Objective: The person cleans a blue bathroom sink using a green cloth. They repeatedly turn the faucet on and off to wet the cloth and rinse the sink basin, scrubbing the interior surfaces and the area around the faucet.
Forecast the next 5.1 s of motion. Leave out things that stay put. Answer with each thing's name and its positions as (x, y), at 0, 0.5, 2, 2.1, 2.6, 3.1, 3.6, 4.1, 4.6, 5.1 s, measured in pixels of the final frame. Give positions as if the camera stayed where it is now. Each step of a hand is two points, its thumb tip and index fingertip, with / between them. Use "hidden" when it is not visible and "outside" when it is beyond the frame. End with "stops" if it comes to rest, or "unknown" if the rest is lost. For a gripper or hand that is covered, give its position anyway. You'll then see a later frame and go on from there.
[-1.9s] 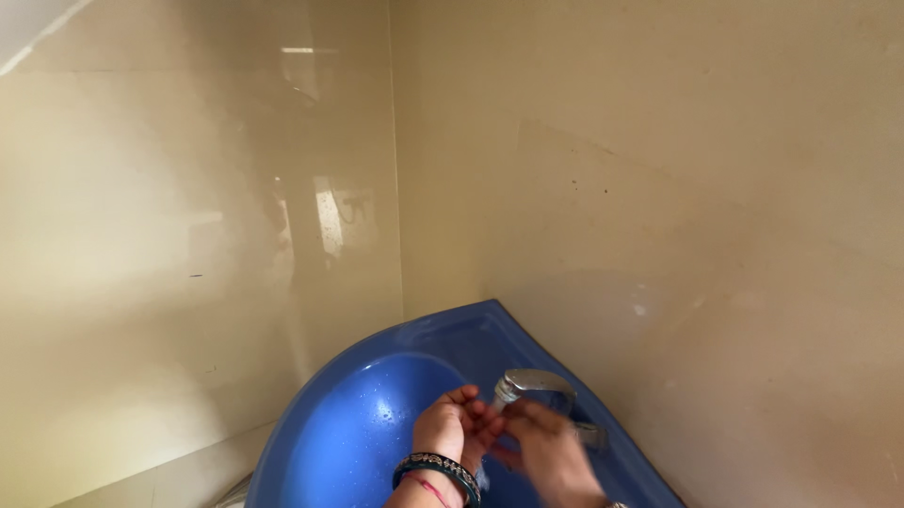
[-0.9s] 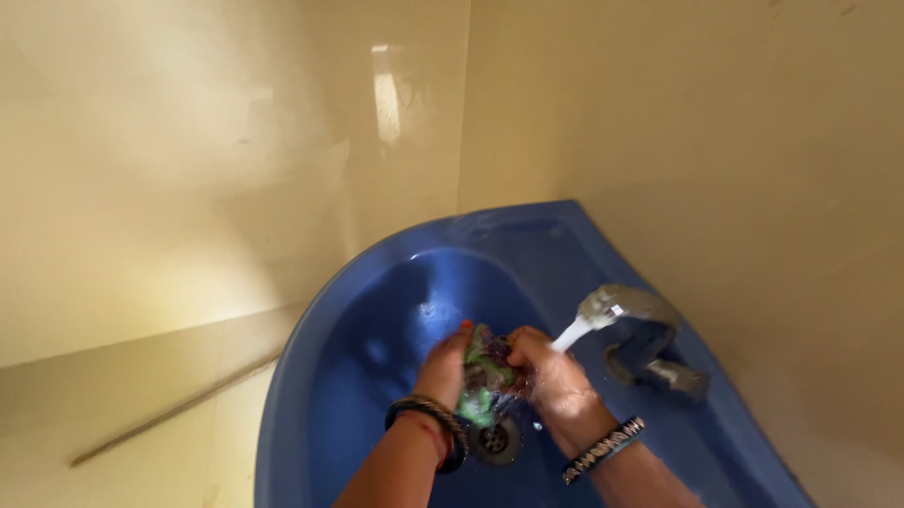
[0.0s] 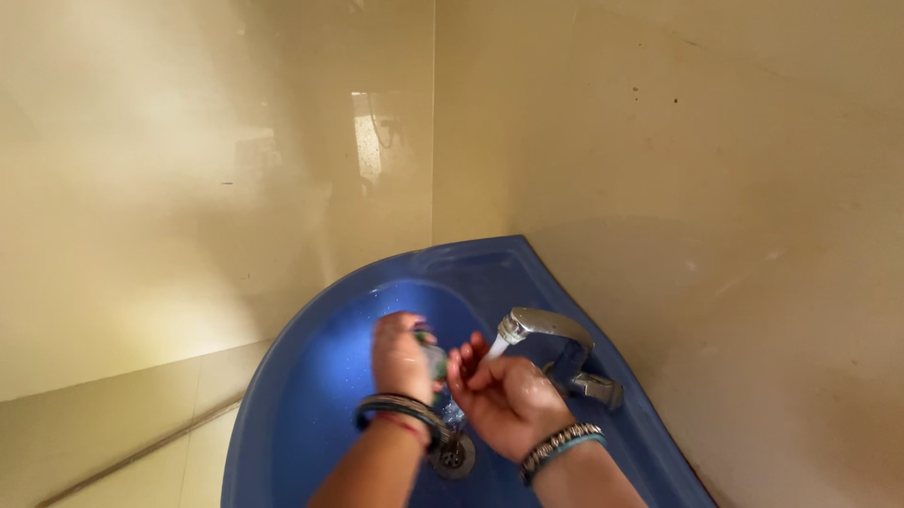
green and grey cloth: (432, 356) (567, 446) hidden hidden (522, 370) (476, 391) (479, 382) (519, 371) (437, 390) (470, 384)
left hand: (407, 320)/(424, 333) (593, 390)/(588, 426) outside outside (510, 343)/(511, 335) (461, 320)/(464, 320) (465, 336)/(489, 348) (520, 320)/(529, 323) (434, 357)/(435, 352) (512, 307)/(523, 331)
right hand: (479, 374)/(479, 347) (621, 461)/(607, 465) (672, 451)/(642, 412) (659, 442)/(637, 412) (625, 419)/(604, 393) (481, 354)/(482, 355) (513, 357)/(506, 353) (569, 354)/(550, 351) (516, 331)/(516, 341) (550, 369)/(539, 374)

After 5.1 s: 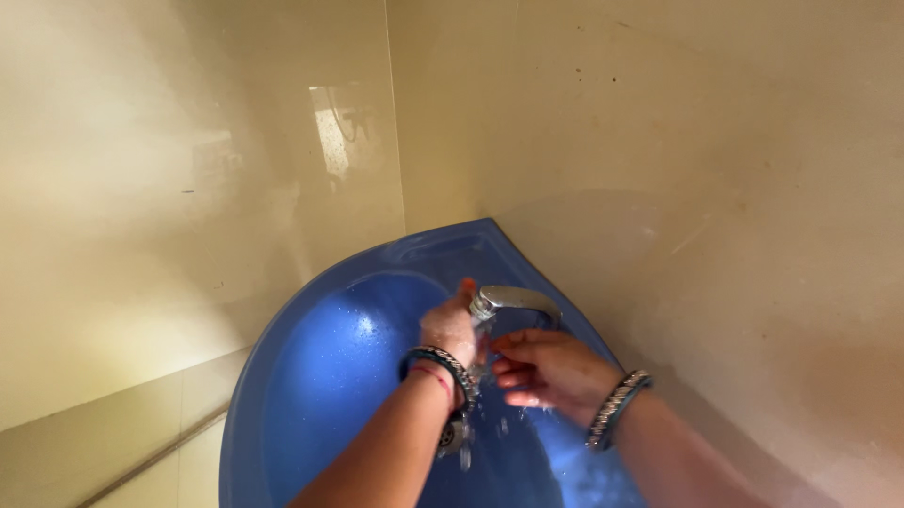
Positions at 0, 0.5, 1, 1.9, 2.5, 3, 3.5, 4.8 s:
green and grey cloth: (431, 367) (464, 356) (500, 344) (491, 366) (415, 388) (405, 425) (393, 373) (489, 247)
chrome faucet handle: (586, 348) (586, 348) (586, 351) (588, 356) (603, 330) stops
left hand: (467, 290)/(480, 312) (436, 325)/(450, 325) (507, 294)/(516, 316) (503, 344)/(488, 324) (334, 364)/(343, 364) (325, 429)/(332, 400) (366, 309)/(373, 308) (486, 219)/(528, 217)
right hand: (503, 343)/(494, 350) (478, 308)/(472, 308) (512, 265)/(490, 263) (557, 371)/(580, 384) (406, 353)/(397, 361) (379, 369)/(376, 386) (408, 354)/(417, 357) (452, 245)/(464, 243)

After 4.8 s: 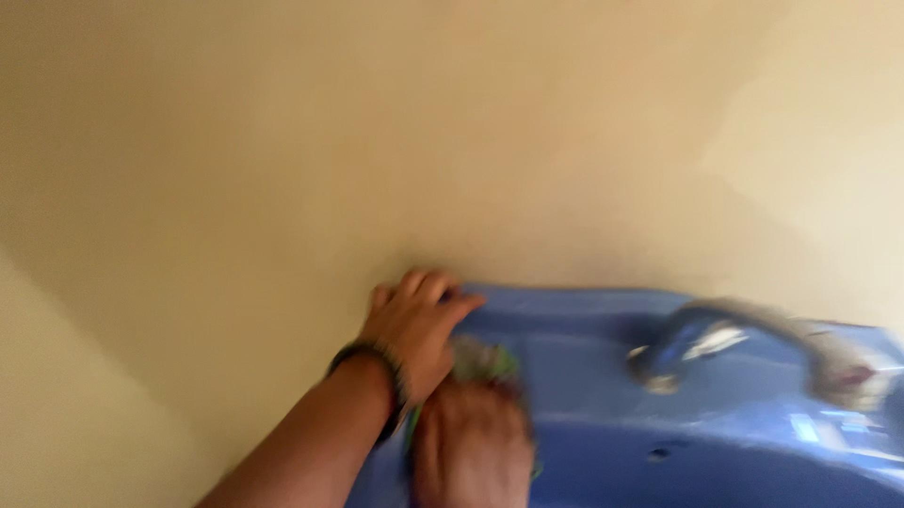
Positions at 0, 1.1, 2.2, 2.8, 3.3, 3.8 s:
green and grey cloth: (480, 374) (487, 363) (762, 444) (737, 461) outside outside
left hand: (431, 338)/(474, 299) (478, 302)/(512, 270) (704, 413)/(723, 338) (720, 422)/(724, 341) (717, 433)/(719, 352) (723, 433)/(721, 352)
right hand: (428, 412)/(437, 393) (420, 387)/(426, 370) (763, 441)/(789, 425) (709, 475)/(742, 443) (789, 478)/(835, 465) outside

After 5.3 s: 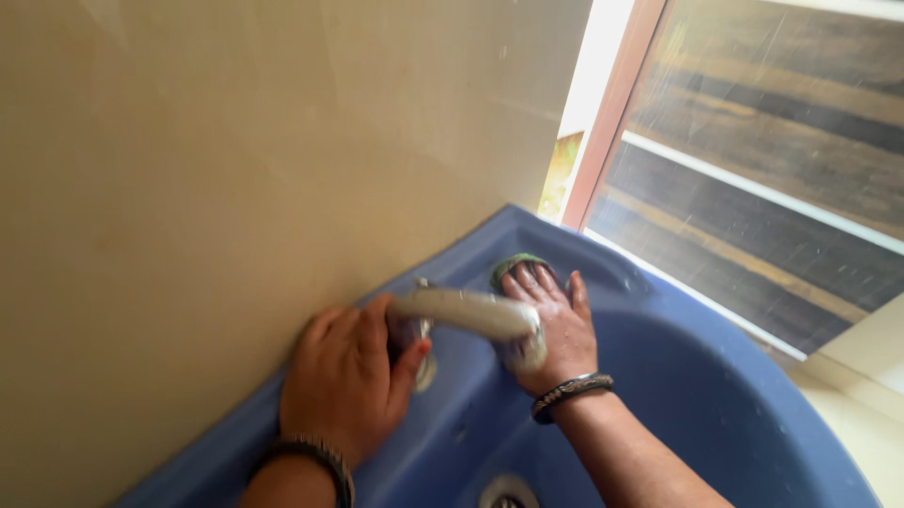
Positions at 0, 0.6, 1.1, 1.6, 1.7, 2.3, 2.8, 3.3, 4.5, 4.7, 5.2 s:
green and grey cloth: (523, 277) (492, 281) (647, 368) outside outside outside (481, 485) (514, 459) (492, 487) (517, 471) (530, 460)
left hand: (424, 341)/(392, 298) (442, 342)/(399, 290) (446, 360)/(402, 309) (490, 428)/(392, 298) (491, 443)/(392, 299) (476, 403)/(399, 308) (462, 391)/(400, 308) (455, 380)/(388, 301) (461, 381)/(398, 301) (456, 383)/(398, 303) (458, 390)/(405, 306)
right hand: (501, 321)/(503, 275) (488, 332)/(479, 301) (616, 416)/(646, 343) outside/(496, 491) outside outside/(516, 474) outside/(486, 469) outside/(515, 433) outside/(498, 447) outside/(513, 433) (545, 426)/(539, 409)

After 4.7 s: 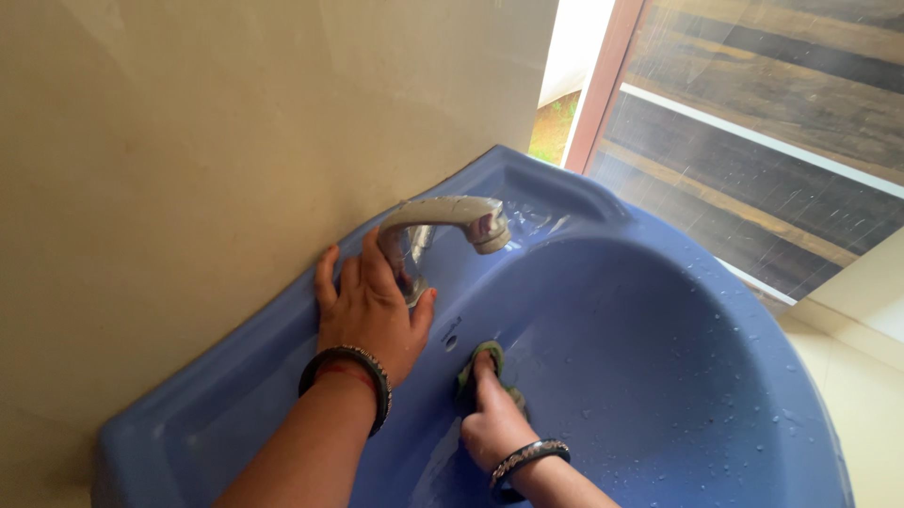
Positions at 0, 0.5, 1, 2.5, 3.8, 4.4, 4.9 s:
green and grey cloth: (484, 373) (495, 360) (423, 401) hidden (637, 400) (616, 312) (605, 312)
left hand: (428, 294)/(374, 226) (430, 301)/(380, 232) (427, 304)/(374, 240) (424, 297)/(374, 233) (552, 338)/(566, 296) (584, 293)/(568, 277) (595, 327)/(594, 293)
right hand: (477, 416)/(480, 352) (506, 338)/(500, 325) (423, 406)/(420, 389) outside (534, 397)/(539, 381) (615, 341)/(602, 308) (631, 306)/(622, 292)

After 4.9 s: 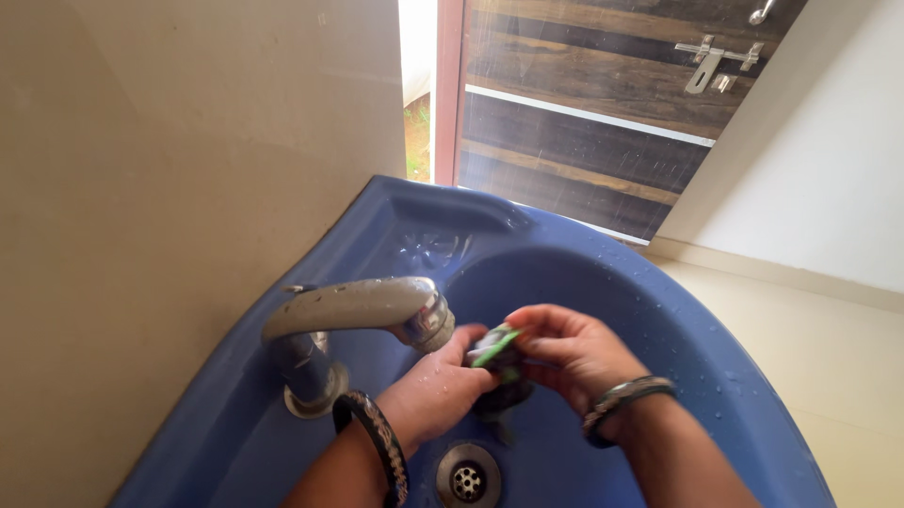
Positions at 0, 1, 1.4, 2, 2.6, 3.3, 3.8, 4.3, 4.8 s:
green and grey cloth: (497, 364) (631, 442) (540, 310) (542, 359) (545, 243) (455, 191) (531, 246) (553, 232) (462, 212)
left hand: (491, 378)/(484, 330) (703, 473)/(679, 419) (598, 330)/(553, 287) (590, 360)/(578, 349) (591, 252)/(580, 236) (473, 199)/(447, 203) (574, 253)/(560, 254) (588, 250)/(572, 232) (468, 223)/(447, 217)
right hand: (524, 342)/(511, 326) (650, 292)/(643, 261) (647, 280)/(641, 262) (597, 266)/(612, 229) (604, 252)/(610, 273) (611, 253)/(609, 280) (605, 266)/(600, 288) (601, 274)/(607, 270) (585, 326)/(608, 277)

